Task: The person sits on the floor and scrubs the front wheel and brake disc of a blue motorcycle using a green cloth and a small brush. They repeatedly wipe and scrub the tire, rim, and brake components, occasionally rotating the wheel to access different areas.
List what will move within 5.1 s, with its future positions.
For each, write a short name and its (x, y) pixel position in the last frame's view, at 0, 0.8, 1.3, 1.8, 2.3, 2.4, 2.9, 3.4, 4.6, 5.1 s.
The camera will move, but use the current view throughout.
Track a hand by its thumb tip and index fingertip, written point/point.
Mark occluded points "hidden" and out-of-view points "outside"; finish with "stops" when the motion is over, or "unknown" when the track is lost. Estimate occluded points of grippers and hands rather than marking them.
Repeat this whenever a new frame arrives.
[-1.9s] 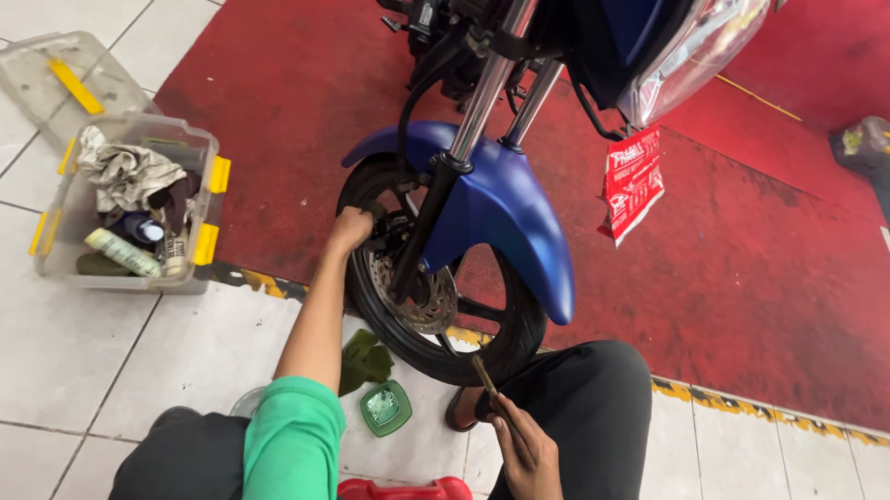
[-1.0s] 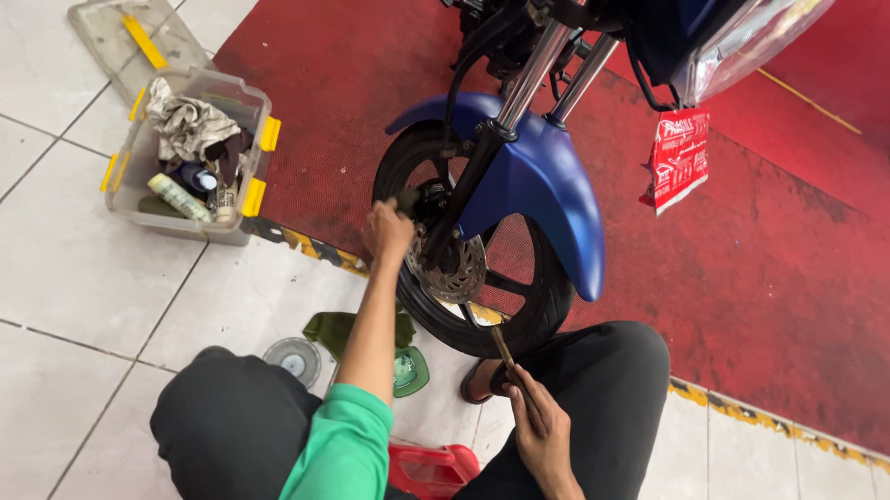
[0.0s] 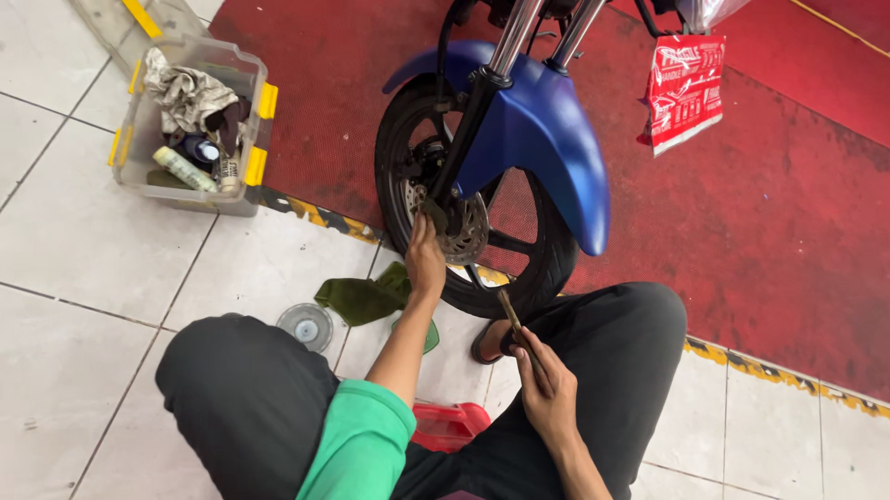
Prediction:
small dark green scrubbing cloth: (434, 217) (428, 227) (431, 233) (390, 233) (423, 243) (392, 237) (402, 235) (412, 233) (457, 213) (446, 218)
small brush with orange handle: (523, 342) (510, 341) (515, 348) (449, 303) (423, 269) (387, 262) (398, 238) (413, 257) (472, 225) (437, 259)
left hand: (434, 227)/(433, 203) (436, 236)/(429, 232) (423, 229)/(432, 228) (387, 248)/(366, 226) (355, 291)/(355, 284) (335, 301)/(338, 291) (303, 308)/(307, 297) (312, 300)/(314, 287) (360, 288)/(360, 275) (370, 284)/(369, 271)
right hand: (518, 350)/(523, 327) (507, 354)/(511, 329) (510, 358)/(517, 335) (437, 291)/(439, 280) (414, 248)/(428, 242) (384, 248)/(404, 227) (411, 185)/(401, 188) (405, 242)/(405, 234) (466, 192)/(465, 196) (440, 213)/(437, 217)

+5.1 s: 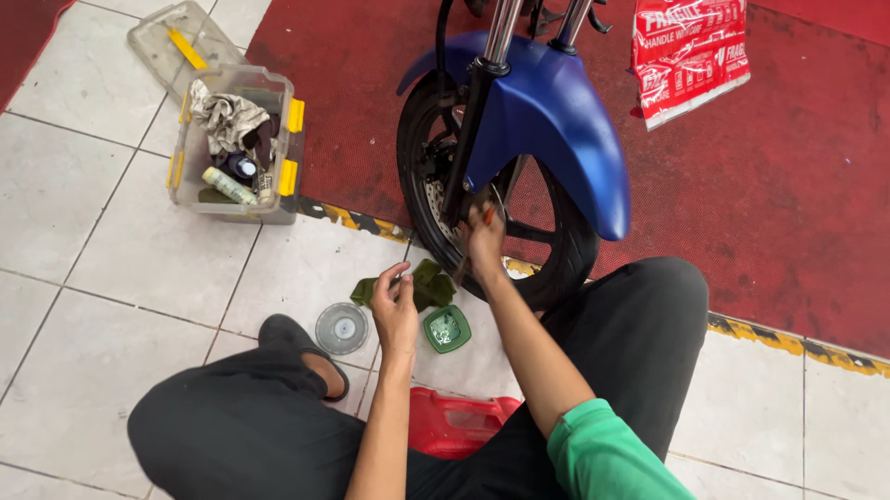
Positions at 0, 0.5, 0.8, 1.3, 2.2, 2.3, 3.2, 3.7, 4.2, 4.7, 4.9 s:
small dark green scrubbing cloth: (480, 206) (452, 236) (455, 221) (467, 232) (460, 249) (467, 253) (485, 296) (547, 293) (552, 293) (561, 272) (562, 277)
small brush with orange handle: (473, 247) (458, 280) (449, 238) (463, 260) (492, 306) (501, 311) (616, 302) (625, 311) stops
motorcycle front wheel with brake disc and blue fender: (495, 190) (495, 190) (495, 190) (495, 190) (495, 190) (495, 190) (498, 196) (498, 204) stops
left hand: (407, 275)/(406, 263) (394, 276)/(394, 264) (402, 282)/(400, 271) (396, 283)/(395, 273) (468, 272)/(464, 255) (470, 267)/(465, 253) (495, 308)/(487, 292) (535, 311)/(536, 291) (549, 318)/(543, 293) (566, 278)/(566, 266) (570, 272)/(571, 261)
right hand: (473, 201)/(470, 206) (448, 232)/(449, 231) (445, 215)/(449, 201) (452, 241)/(458, 227) (477, 254)/(476, 278) (482, 264)/(482, 289) (625, 234)/(616, 244) (640, 243)/(621, 252) (643, 239)/(627, 250) stops

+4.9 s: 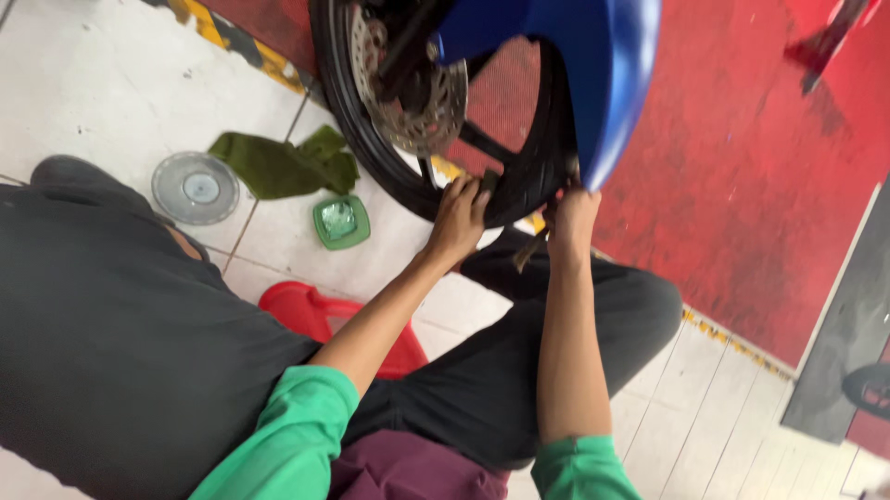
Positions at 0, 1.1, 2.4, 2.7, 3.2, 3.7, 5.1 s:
small dark green scrubbing cloth: (487, 183) (419, 185) (388, 104) (406, 92) (413, 92) (421, 91) (244, 55)
small brush with orange handle: (537, 240) (537, 230) (528, 219) (535, 221) (540, 217) (540, 222) (352, 210)
motorcycle front wheel with brake disc and blue fender: (444, 76) (445, 65) (444, 53) (446, 39) (441, 32) (445, 47) (453, 44)
left hand: (499, 181)/(501, 168) (422, 206)/(432, 184) (402, 101)/(390, 98) (419, 95)/(417, 99) (430, 99)/(427, 104) (437, 83)/(432, 81) (221, 71)/(244, 69)
right hand: (581, 163)/(562, 176) (580, 159)/(562, 167) (569, 153)/(552, 171) (579, 154)/(558, 158) (588, 143)/(564, 147) (583, 152)/(566, 160) (345, 188)/(347, 198)

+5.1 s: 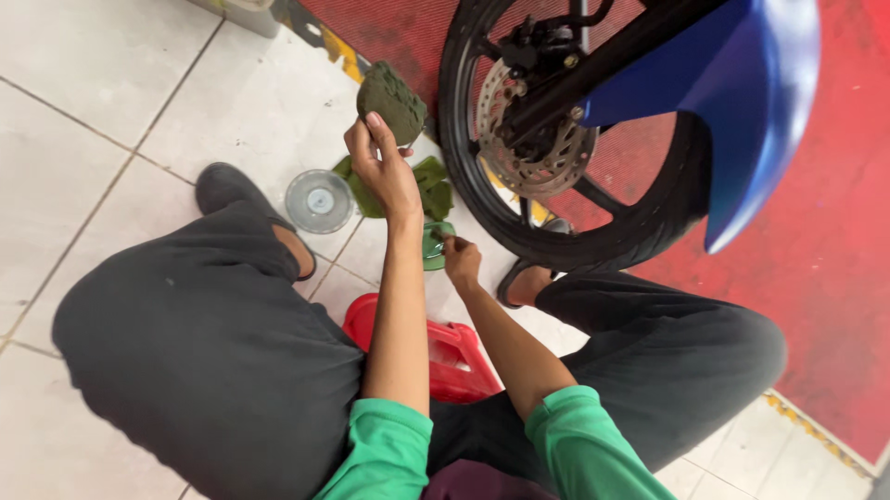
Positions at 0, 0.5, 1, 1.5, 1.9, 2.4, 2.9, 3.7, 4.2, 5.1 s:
small dark green scrubbing cloth: (391, 103) (452, 99) (461, 109) (459, 113) (459, 112) (462, 115) (464, 124) (549, 141) (481, 150) (528, 143)
small brush with orange handle: (444, 240) (540, 173) (506, 162) (513, 155) (515, 171) (520, 169) (517, 165) (600, 317) (591, 322) (591, 328)
left hand: (373, 115)/(386, 113) (436, 109)/(439, 103) (445, 112)/(452, 123) (443, 116)/(448, 115) (444, 116)/(450, 121) (448, 115)/(454, 114) (456, 117)/(455, 121) (545, 168)/(543, 140) (491, 164)/(482, 147) (530, 143)/(518, 148)
right hand: (441, 220)/(440, 229) (525, 186)/(537, 154) (517, 146)/(526, 139) (511, 134)/(524, 137) (517, 147)/(549, 123) (519, 144)/(544, 126) (523, 124)/(534, 115) (589, 319)/(599, 295) (581, 323)/(588, 299) (583, 330)/(591, 304)

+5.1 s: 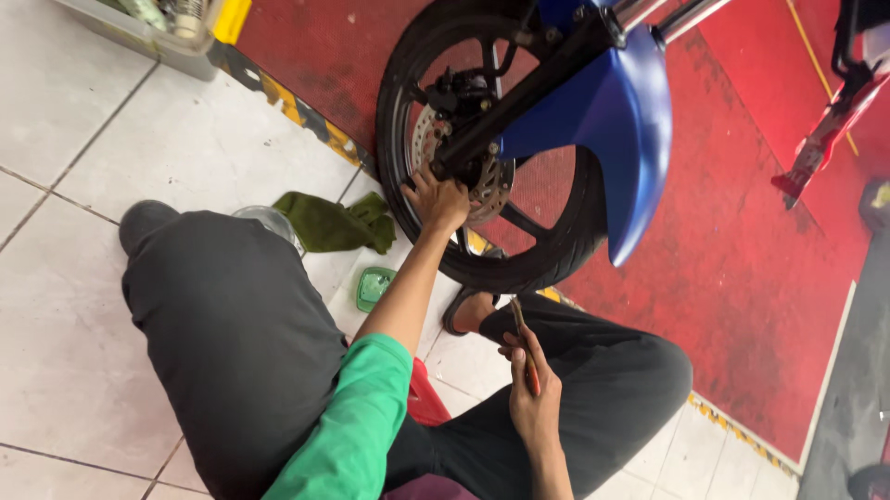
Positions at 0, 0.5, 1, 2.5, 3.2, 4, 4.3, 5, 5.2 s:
small dark green scrubbing cloth: (460, 181) (453, 180) (455, 175) (475, 168) (424, 201) (477, 178) (459, 174) (468, 184) (461, 226)
small brush with orange handle: (526, 347) (511, 338) (505, 336) (505, 347) hidden hidden hidden hidden hidden
left hand: (463, 181)/(452, 185) (461, 177)/(453, 188) (473, 175)/(468, 181) (479, 177)/(473, 168) (431, 217)/(422, 209) (473, 197)/(484, 170) (445, 202)/(442, 189) (455, 199)/(456, 197) (455, 243)/(453, 222)
right hand: (518, 349)/(524, 325) (504, 341)/(510, 318) (497, 340)/(502, 314) (497, 354)/(502, 327) (599, 201)/(566, 192) (552, 208)/(540, 195) (546, 211)/(533, 199) (560, 199)/(547, 184) (557, 199)/(544, 185)

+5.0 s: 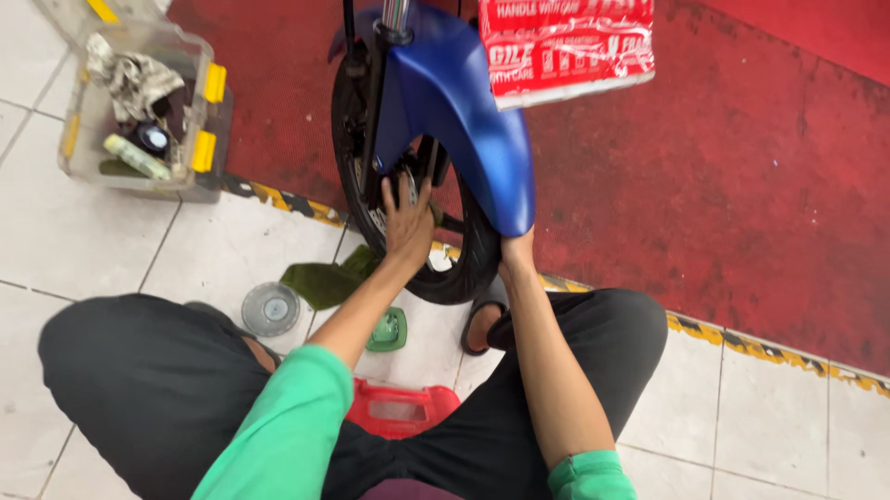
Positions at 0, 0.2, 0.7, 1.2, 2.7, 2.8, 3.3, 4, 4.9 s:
small dark green scrubbing cloth: (430, 212) (437, 252) (435, 216) (445, 223) (424, 214) (418, 229) (413, 226) hidden hidden
motorcycle front wheel with brake disc and blue fender: (417, 169) (416, 170) (417, 174) (419, 174) (412, 177) (409, 182) (415, 188) (399, 187) (403, 184)
left hand: (422, 230)/(424, 227) (435, 268)/(429, 250) (442, 210)/(443, 211) (449, 233)/(455, 234) (421, 239)/(428, 216) (426, 246)/(422, 234) (419, 218)/(413, 216) (399, 187)/(390, 167) (395, 206)/(393, 208)
right hand: (513, 195)/(504, 187) (511, 196)/(502, 188) (520, 200)/(511, 194) (527, 202)/(516, 197) (487, 209)/(486, 203) (489, 216)/(492, 209) (493, 225)/(500, 217) (454, 222)/(448, 225) (475, 223)/(474, 221)

